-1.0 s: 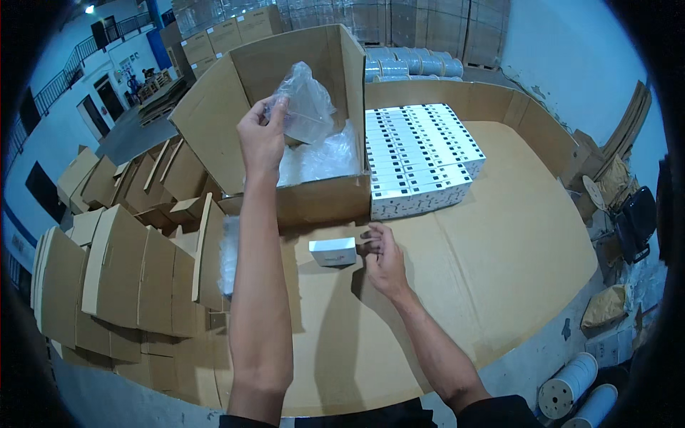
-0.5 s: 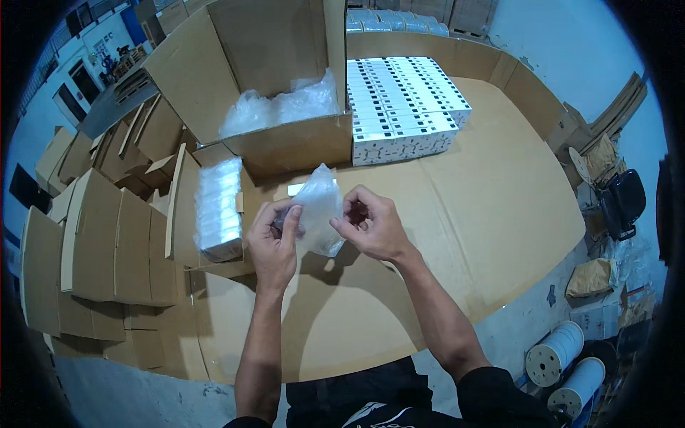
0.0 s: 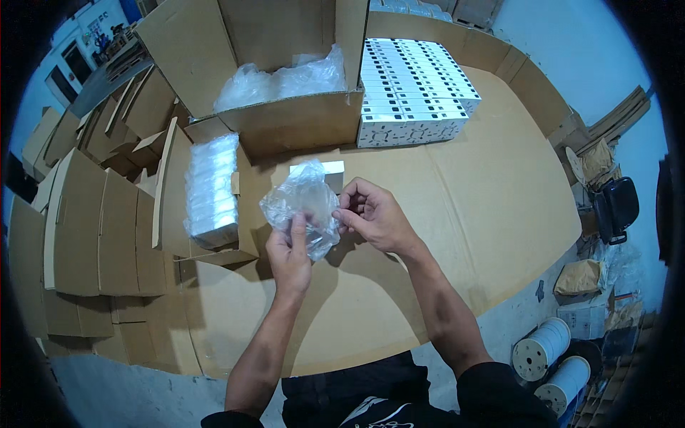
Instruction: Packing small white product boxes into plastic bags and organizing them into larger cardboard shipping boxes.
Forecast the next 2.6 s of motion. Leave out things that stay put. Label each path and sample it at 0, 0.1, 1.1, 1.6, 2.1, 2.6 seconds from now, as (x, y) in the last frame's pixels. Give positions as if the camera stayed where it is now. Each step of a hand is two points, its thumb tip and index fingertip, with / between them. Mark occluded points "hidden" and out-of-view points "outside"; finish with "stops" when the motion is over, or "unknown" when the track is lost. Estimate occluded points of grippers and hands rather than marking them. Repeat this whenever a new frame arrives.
clear plastic bag: (304, 209) (298, 207) (327, 221) (316, 221) (337, 232) (325, 226)
left hand: (298, 215)/(311, 219) (282, 213)/(300, 217) (294, 215)/(304, 217) (271, 213)/(274, 203) (345, 238)/(314, 213) (337, 235)/(309, 212)
right hand: (337, 211)/(345, 206) (337, 213)/(345, 207) (352, 185)/(349, 194) (351, 193)/(348, 198) (382, 179)/(376, 167) (351, 218)/(352, 210)

